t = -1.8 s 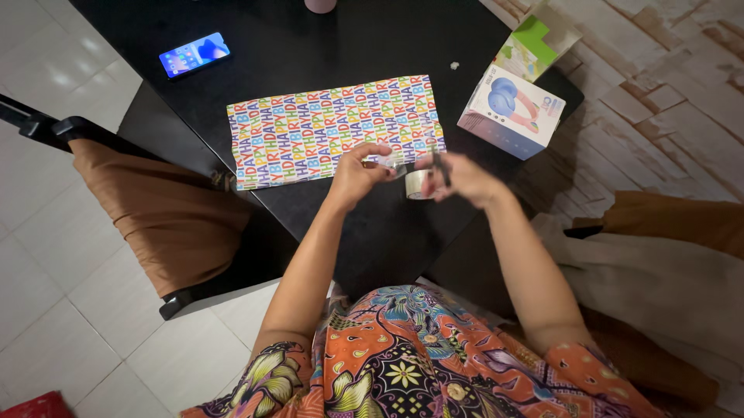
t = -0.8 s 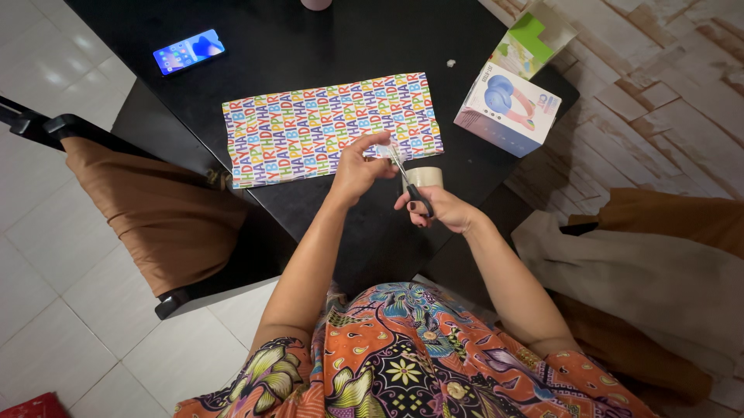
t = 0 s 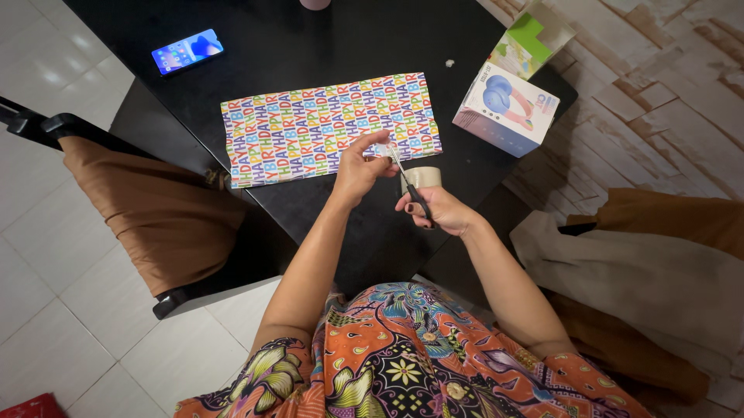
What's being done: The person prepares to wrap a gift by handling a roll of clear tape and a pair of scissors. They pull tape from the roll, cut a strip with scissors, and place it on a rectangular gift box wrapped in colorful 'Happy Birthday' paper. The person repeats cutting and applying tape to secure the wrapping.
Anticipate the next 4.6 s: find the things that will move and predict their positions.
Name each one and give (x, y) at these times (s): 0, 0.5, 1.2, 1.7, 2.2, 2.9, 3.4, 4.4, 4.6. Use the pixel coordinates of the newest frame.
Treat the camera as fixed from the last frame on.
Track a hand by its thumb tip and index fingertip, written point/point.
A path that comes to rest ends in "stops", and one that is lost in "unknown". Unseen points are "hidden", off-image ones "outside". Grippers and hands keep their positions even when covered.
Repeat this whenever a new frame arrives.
scissors with black and blue handles: (412, 189) (409, 183) (411, 184) (411, 179) (414, 188) (402, 187) (402, 188) (388, 204) (388, 202)
strip of clear tape: (387, 151) (387, 152) (390, 150) (392, 151) (384, 154) (384, 161) (382, 160) (356, 165) (366, 166)
left hand: (386, 159)/(387, 133) (389, 161)/(391, 136) (390, 159)/(390, 133) (392, 158)/(388, 136) (378, 167)/(380, 143) (387, 173)/(384, 142) (385, 172)/(383, 142) (359, 176)/(360, 152) (363, 179)/(369, 152)
right hand: (405, 205)/(401, 210) (404, 198)/(397, 204) (405, 196)/(397, 202) (412, 189)/(396, 195) (413, 203)/(401, 210) (399, 200)/(391, 208) (398, 200)/(394, 210) (385, 223)/(381, 222) (389, 218)/(380, 221)

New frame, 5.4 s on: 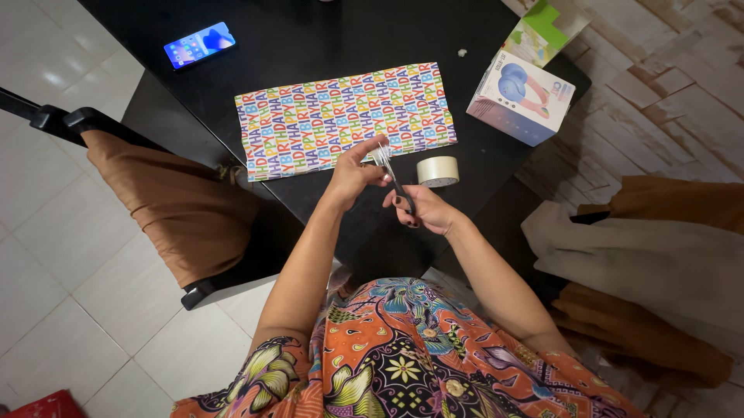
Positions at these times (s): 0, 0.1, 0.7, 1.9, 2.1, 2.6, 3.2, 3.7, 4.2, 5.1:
scissors with black and blue handles: (398, 187) (398, 187) (399, 189) (399, 198) (401, 202) (407, 197) (381, 212) stops
strip of clear tape: (381, 156) (381, 156) (382, 157) (365, 158) (371, 152) (394, 152) (395, 130) (401, 163) (414, 151) (431, 139)
left hand: (384, 170)/(385, 140) (384, 170)/(384, 139) (384, 171)/(373, 131) (362, 176)/(339, 120) (367, 169)/(341, 114) (392, 166)/(367, 116) (397, 144)/(354, 100) (392, 161)/(369, 129) (399, 163)/(399, 125) (413, 147)/(418, 129)
right hand: (395, 197)/(389, 205) (395, 197)/(390, 205) (397, 194)/(391, 207) (404, 222)/(416, 201) (409, 225)/(419, 206) (407, 206)/(412, 197) (411, 150)/(403, 148) (409, 168)/(410, 167) (429, 154)/(424, 149) (445, 140)/(448, 125)

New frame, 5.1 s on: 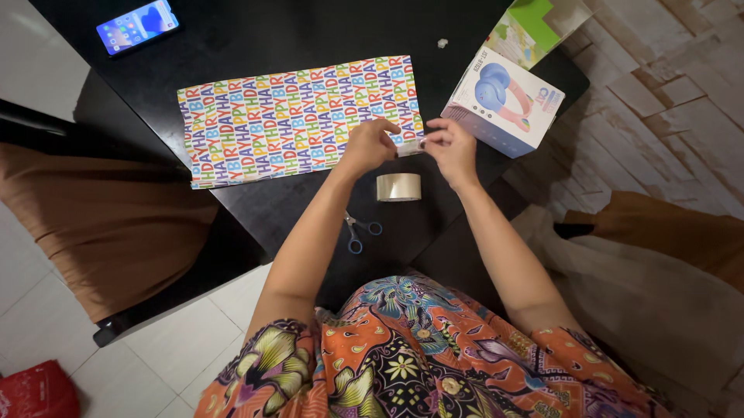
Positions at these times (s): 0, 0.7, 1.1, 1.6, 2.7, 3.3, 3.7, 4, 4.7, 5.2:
scissors with black and blue handles: (353, 226) (353, 226) (353, 226) (353, 226) (353, 226) (353, 226) (353, 226) (356, 209) (382, 195) (439, 160)
strip of clear tape: (409, 146) (412, 130) (411, 128) (409, 127) (405, 134) (399, 144) (413, 151) (413, 151) (413, 151) hidden
left hand: (391, 152)/(397, 132) (395, 139)/(398, 135) (395, 139)/(396, 139) (393, 134)/(391, 133) (388, 143)/(377, 130) (379, 139)/(374, 134) (315, 152)/(318, 148) (327, 207)/(332, 198) (359, 198)/(359, 195) (383, 133)/(382, 133)
right hand: (425, 144)/(429, 127) (421, 138)/(426, 125) (422, 135)/(426, 123) (419, 135)/(425, 119) (414, 139)/(430, 116) (416, 139)/(429, 123) (388, 170)/(385, 165) (361, 233)/(363, 204) (383, 196)/(381, 187) (438, 159)/(435, 149)

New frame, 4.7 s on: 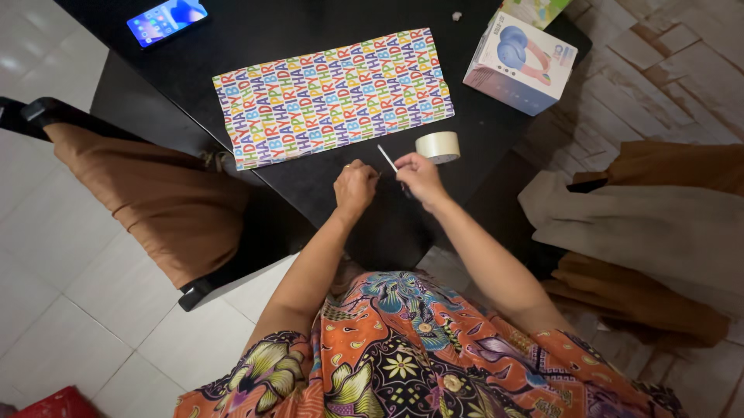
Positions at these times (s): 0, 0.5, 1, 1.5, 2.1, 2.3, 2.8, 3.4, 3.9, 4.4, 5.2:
scissors with black and blue handles: (398, 173) (448, 138) (451, 146) (467, 136) (481, 128) (477, 138) (479, 137) (468, 108) (468, 109) (471, 121) (478, 117)
roll of clear tape: (438, 147) (438, 147) (438, 147) (438, 147) (438, 147) (438, 147) (445, 134) (442, 127) (443, 137) (443, 150) (452, 151)
left hand: (375, 178)/(375, 175) (396, 112)/(395, 112) (456, 10)/(459, 14) (472, 21)/(472, 20) (464, 16)/(471, 5) (448, 61)/(459, 43) (437, 154)/(435, 126) (434, 152)/(436, 108) (425, 146)/(428, 117) (427, 136)/(428, 133) (433, 138)/(437, 127)
right hand: (398, 174)/(396, 166) (451, 133)/(448, 124) (467, 122)/(458, 120) (486, 108)/(476, 103) (500, 101)/(492, 93) (496, 125)/(486, 110) (492, 142)/(488, 112) (461, 138)/(470, 99) (461, 141)/(467, 102) (466, 147)/(466, 110) (479, 147)/(475, 111)

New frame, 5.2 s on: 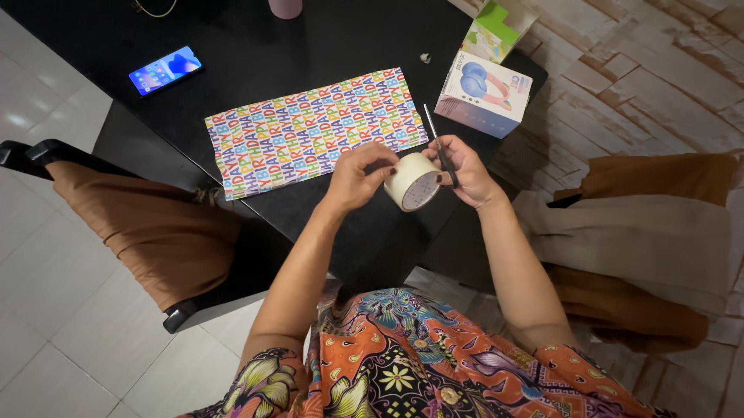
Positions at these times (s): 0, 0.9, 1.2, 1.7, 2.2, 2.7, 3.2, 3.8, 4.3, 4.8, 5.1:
scissors with black and blue handles: (441, 149) (437, 153) (438, 152) (439, 150) (457, 136) (439, 129) (434, 130) (437, 132) stops
roll of clear tape: (413, 182) (412, 188) (414, 189) (419, 191) (421, 168) (416, 141) (412, 144) (413, 150) stops
left hand: (393, 172)/(396, 162) (397, 175)/(399, 171) (399, 174)/(400, 170) (406, 176)/(403, 175) (395, 161)/(396, 143) (393, 141)/(391, 136) (383, 133)/(382, 132) (382, 140)/(382, 145) (377, 145)/(383, 153) (374, 144)/(378, 154) (369, 144)/(374, 152)
right hand: (437, 178)/(433, 145) (434, 179)/(429, 148) (439, 179)/(431, 148) (448, 180)/(431, 148) (445, 169)/(447, 131) (424, 156)/(438, 122) (419, 161)/(435, 125) (422, 165)/(433, 130) stops

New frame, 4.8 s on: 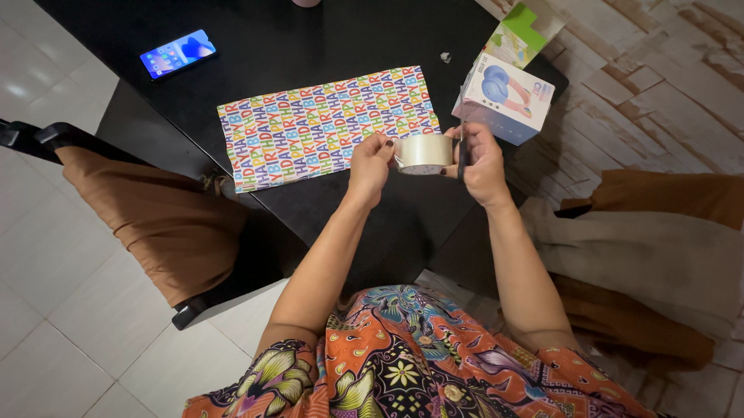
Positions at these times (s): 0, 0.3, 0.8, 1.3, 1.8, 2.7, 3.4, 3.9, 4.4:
scissors with black and blue handles: (462, 137) (458, 135) (456, 136) (450, 138) (459, 140) (467, 139) (474, 140) (417, 181) (395, 202)
roll of clear tape: (425, 153) (425, 151) (423, 150) (419, 151) (421, 153) (424, 155) (424, 153) (379, 175) (377, 175)
left hand: (390, 141)/(394, 151) (386, 140)/(390, 149) (383, 136)/(388, 144) (385, 139)/(387, 148) (382, 140)/(388, 154) (382, 142)/(388, 153) (375, 146)/(381, 154) (351, 168)/(358, 175) (344, 169)/(351, 174)
right hand: (438, 170)/(455, 132) (434, 168)/(452, 132) (433, 166)/(452, 131) (427, 169)/(445, 131) (432, 172)/(453, 132) (436, 174)/(454, 135) (444, 171)/(460, 133) (402, 203)/(410, 170) (382, 222)/(384, 206)

